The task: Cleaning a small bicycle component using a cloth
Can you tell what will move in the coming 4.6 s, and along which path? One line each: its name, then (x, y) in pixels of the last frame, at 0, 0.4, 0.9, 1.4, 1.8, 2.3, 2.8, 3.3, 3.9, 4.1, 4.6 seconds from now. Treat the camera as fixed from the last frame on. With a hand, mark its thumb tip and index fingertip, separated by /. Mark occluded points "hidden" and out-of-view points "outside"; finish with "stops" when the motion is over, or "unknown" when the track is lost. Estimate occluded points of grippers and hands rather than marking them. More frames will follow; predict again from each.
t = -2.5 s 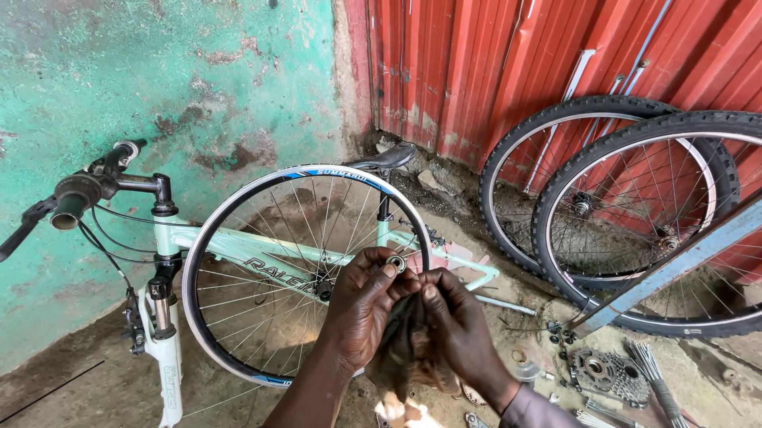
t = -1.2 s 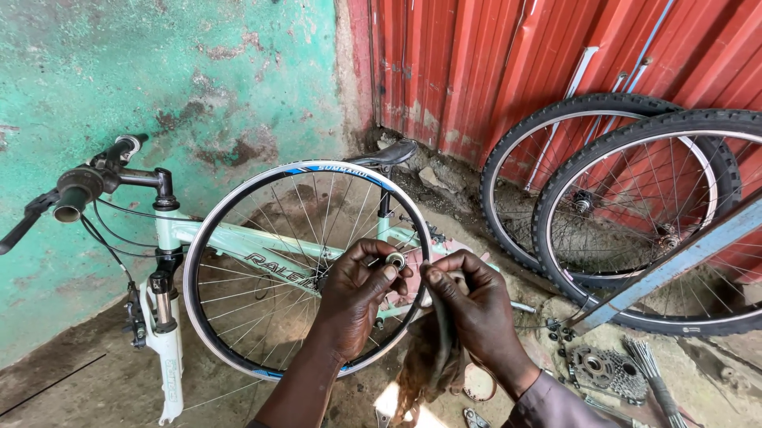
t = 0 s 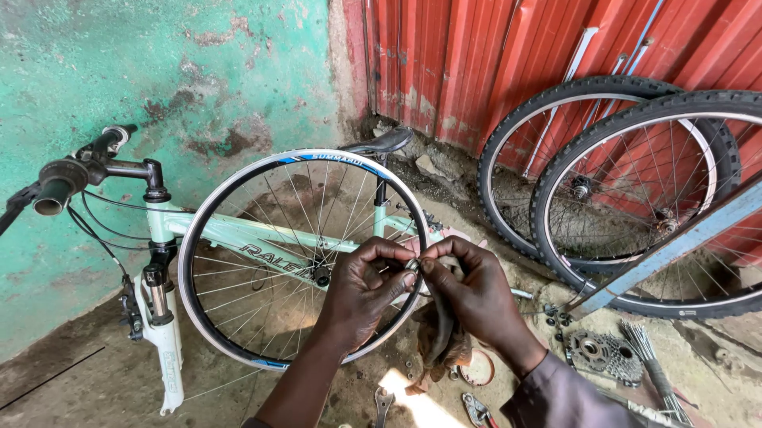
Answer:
metal hub axle with cone nut: (412, 265) (414, 259) (416, 267) (419, 257) (419, 256) (419, 257) (422, 249) (422, 245) (424, 254) (422, 251) (423, 247)
dirty brown cloth: (443, 335) (430, 327) (438, 326) (425, 326) (428, 319) (426, 302) (426, 312) (430, 312) (434, 303) (433, 301) (431, 316)
left hand: (413, 274)/(410, 256) (414, 277)/(412, 257) (407, 282)/(413, 264) (420, 278)/(415, 258) (419, 269)/(413, 260) (420, 264)/(420, 255) (422, 258)/(422, 240) (425, 254)/(421, 239) (423, 260)/(423, 249) (421, 258)/(423, 243) (422, 256)/(422, 241)
right hand: (423, 272)/(424, 269) (426, 267)/(421, 261) (428, 276)/(422, 268) (430, 261)/(429, 257) (430, 266)/(425, 256) (427, 265)/(423, 258) (428, 258)/(429, 249) (427, 254)/(430, 245) (429, 262)/(425, 255) (428, 258)/(426, 249) (430, 251)/(431, 249)

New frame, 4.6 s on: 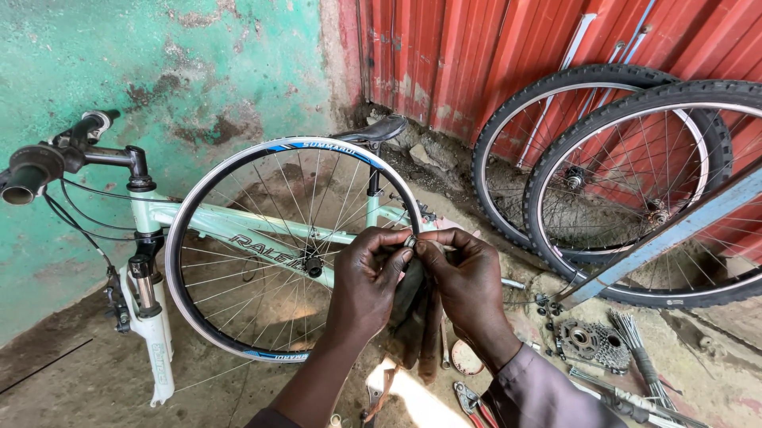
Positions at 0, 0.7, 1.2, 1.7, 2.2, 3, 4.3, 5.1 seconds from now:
metal hub axle with cone nut: (410, 241) (411, 239) (405, 242) (404, 238) (398, 243) (410, 266) (350, 222) (380, 238)
dirty brown cloth: (417, 311) (418, 306) (416, 310) (413, 307) (413, 313) (427, 300) (390, 286) (422, 325)
left hand: (409, 251)/(408, 236) (411, 248)/(408, 225) (404, 254)/(404, 237) (406, 246)/(403, 222) (397, 254)/(400, 237) (405, 272)/(411, 259) (347, 228)/(351, 214) (378, 244)/(379, 227)
right hand: (416, 246)/(418, 243) (414, 240)/(413, 237) (408, 247)/(411, 244) (406, 241)/(407, 244) (403, 250)/(404, 246) (422, 235)/(429, 230) (412, 259)/(410, 260) (442, 241)/(439, 247)

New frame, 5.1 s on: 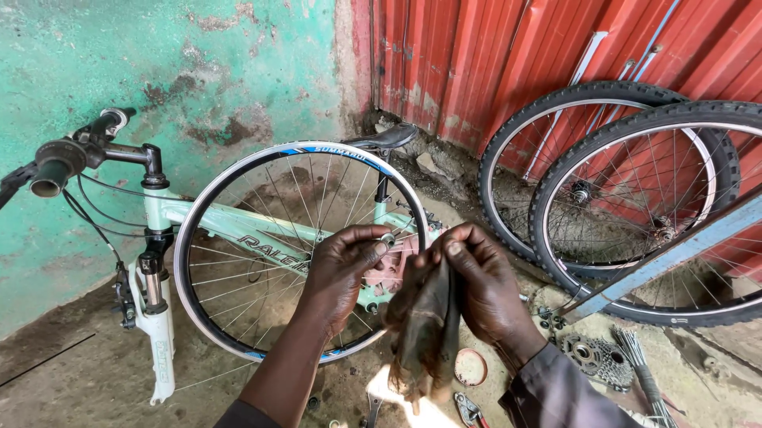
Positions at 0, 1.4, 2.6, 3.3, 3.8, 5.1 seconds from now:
metal hub axle with cone nut: (387, 240) (403, 241) (379, 252) (402, 242) (411, 243) (417, 243)
dirty brown cloth: (426, 327) (424, 313) (424, 315) (427, 309) (423, 313) (420, 314)
left hand: (385, 246)/(386, 230) (406, 250)/(406, 258) (387, 276)/(384, 242) (409, 254)/(404, 239) (413, 261)/(402, 240) (421, 261)/(418, 242)
right hand: (448, 245)/(445, 251) (411, 263)/(410, 249) (424, 257)/(422, 257) (423, 256)/(425, 252) (424, 255)/(422, 253) (429, 256)/(424, 248)

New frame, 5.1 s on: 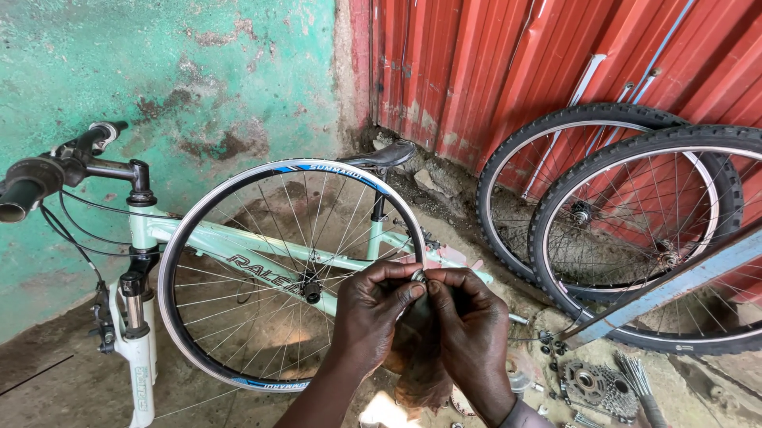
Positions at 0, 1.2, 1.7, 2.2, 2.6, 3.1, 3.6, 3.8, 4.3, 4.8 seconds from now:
dirty brown cloth: (420, 353) (429, 340) (434, 347) (429, 350) (434, 351) (438, 352) (430, 359) (420, 370) (433, 349) (439, 357)
left hand: (423, 295)/(419, 275) (413, 297)/(417, 284) (413, 300)/(410, 272) (409, 292)/(409, 274) (416, 292)/(418, 276) (419, 292)/(418, 276) (419, 290)/(422, 271) (419, 293)/(432, 264) (419, 286)/(421, 274) (426, 295)/(421, 273)

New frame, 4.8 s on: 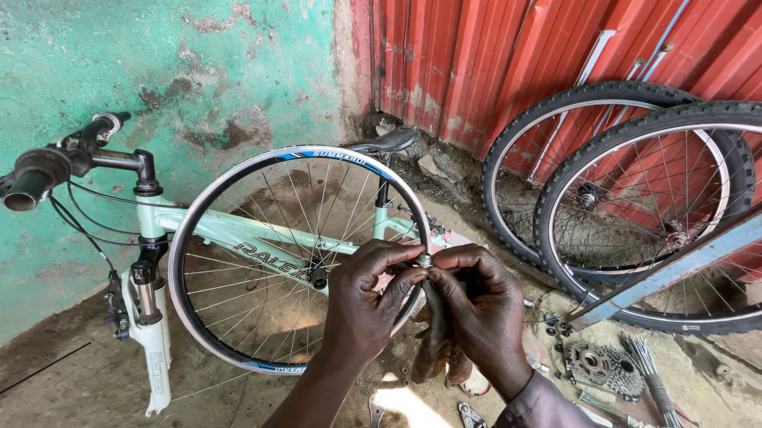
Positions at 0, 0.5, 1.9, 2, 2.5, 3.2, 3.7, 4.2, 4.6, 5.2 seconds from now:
metal hub axle with cone nut: (424, 260) (419, 264) (419, 295) (421, 289) (426, 277) (424, 280) (397, 284) hidden hidden hidden
dirty brown cloth: (439, 339) (434, 343) (438, 372) (438, 371) (439, 355) (434, 346) (443, 347) (433, 326) (455, 330) (446, 329)
left hand: (424, 277)/(420, 255) (416, 280)/(420, 258) (403, 293)/(411, 283) (407, 296)/(417, 279) (426, 291)/(417, 272) (420, 284)/(418, 270) (391, 282)/(400, 270) (423, 291)/(419, 301) (448, 296)/(438, 303) (442, 291)/(438, 303)
right hand: (431, 279)/(436, 271) (427, 281)/(430, 270) (424, 297)/(422, 290) (424, 291)/(422, 280) (436, 283)/(433, 272) (424, 295)/(431, 273) (441, 279)/(440, 275) (442, 285)/(445, 285) (469, 280)/(480, 284) (462, 298)/(472, 292)

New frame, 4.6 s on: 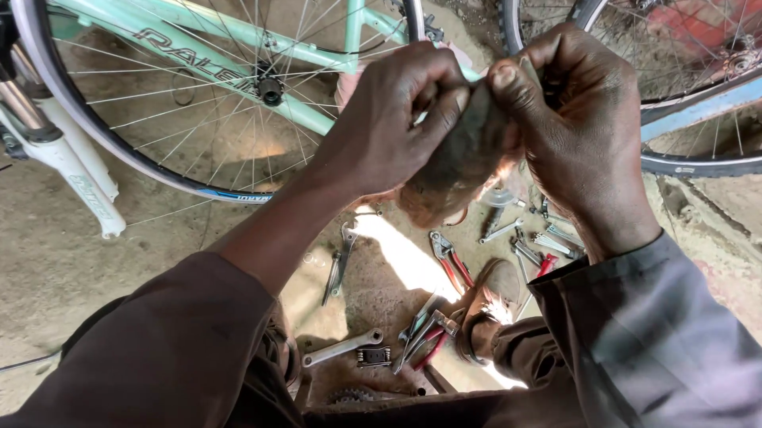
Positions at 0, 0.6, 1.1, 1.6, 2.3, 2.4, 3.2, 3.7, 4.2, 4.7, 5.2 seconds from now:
metal hub axle with cone nut: hidden hidden (412, 94) hidden hidden hidden (353, 141) hidden hidden hidden hidden
dirty brown cloth: (462, 155) (450, 150) (452, 141) (478, 156) (384, 210) (384, 216) (521, 146) (478, 160) (463, 259) (449, 281) (411, 266)
left hand: (459, 101)/(442, 111) (456, 80)/(445, 108) (432, 47)/(448, 61) (489, 121)/(473, 117) (377, 149)/(393, 171) (373, 145)/(383, 149) (362, 157)/(345, 144) (441, 138)/(442, 107) (432, 280)/(425, 260) (329, 231)/(330, 231) (363, 202)/(369, 191)
right hand: (498, 74)/(516, 82) (482, 105)/(501, 93) (515, 105)/(540, 106) (508, 58)/(508, 52) (392, 152)/(414, 167) (397, 152)/(405, 152) (599, 51)/(612, 56) (501, 87)/(493, 98) (466, 254)/(460, 253) (453, 244)/(441, 257) (416, 260)/(424, 261)

